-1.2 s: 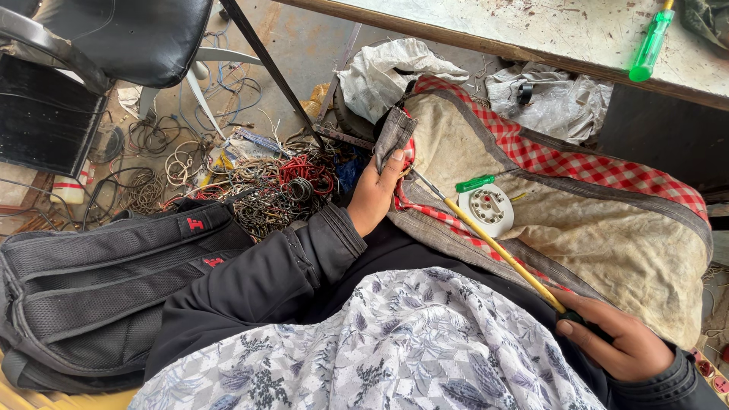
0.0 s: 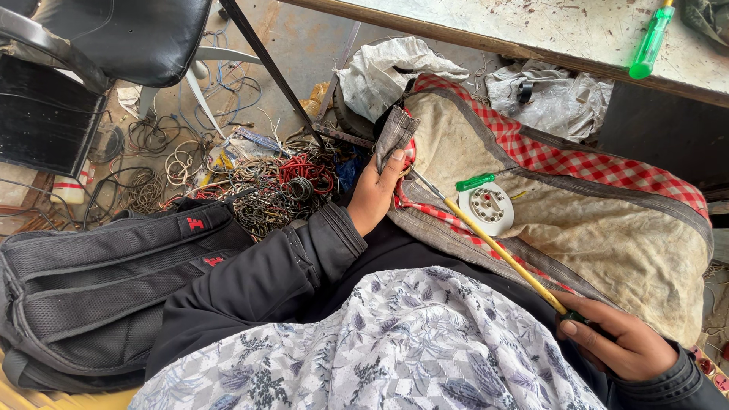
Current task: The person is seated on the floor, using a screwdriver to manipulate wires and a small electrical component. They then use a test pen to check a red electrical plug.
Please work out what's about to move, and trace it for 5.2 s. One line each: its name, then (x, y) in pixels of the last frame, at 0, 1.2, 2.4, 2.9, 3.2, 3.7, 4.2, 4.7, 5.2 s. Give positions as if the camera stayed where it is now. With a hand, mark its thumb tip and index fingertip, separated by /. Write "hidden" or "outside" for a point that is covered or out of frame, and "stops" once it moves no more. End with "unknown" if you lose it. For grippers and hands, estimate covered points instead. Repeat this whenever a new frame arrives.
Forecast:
long yellow screwdriver with green handle: (509, 259) (511, 257) (517, 255) (525, 243) (520, 256) stops
red electrical plug wrapped in grey cloth: (400, 145) (412, 153) (417, 155) (418, 155) (416, 155) (417, 153) (419, 155) (424, 162) (426, 164)
left hand: (399, 155)/(409, 144) (411, 163)/(412, 155) (415, 161)/(416, 159) (415, 159)/(415, 163) (412, 159)/(416, 163) (413, 160)/(415, 160) (415, 160)/(418, 158) (419, 168)/(420, 167) (421, 168)/(419, 165)
right hand: (570, 327)/(555, 295) (559, 323)/(552, 280) (578, 328)/(570, 285) (605, 298)/(598, 268) (580, 332)/(582, 280) (597, 341)/(582, 294) (592, 341)/(582, 294) (593, 322)/(586, 284) (590, 326)/(582, 302)

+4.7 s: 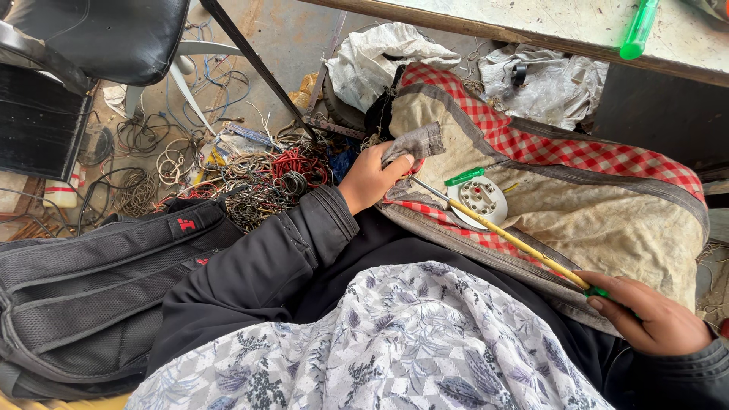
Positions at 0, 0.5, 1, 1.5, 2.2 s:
right hand: (590, 306)/(583, 268) (588, 311)/(580, 286) (572, 306)/(574, 274) (588, 283)/(583, 257) (586, 282)/(583, 258)

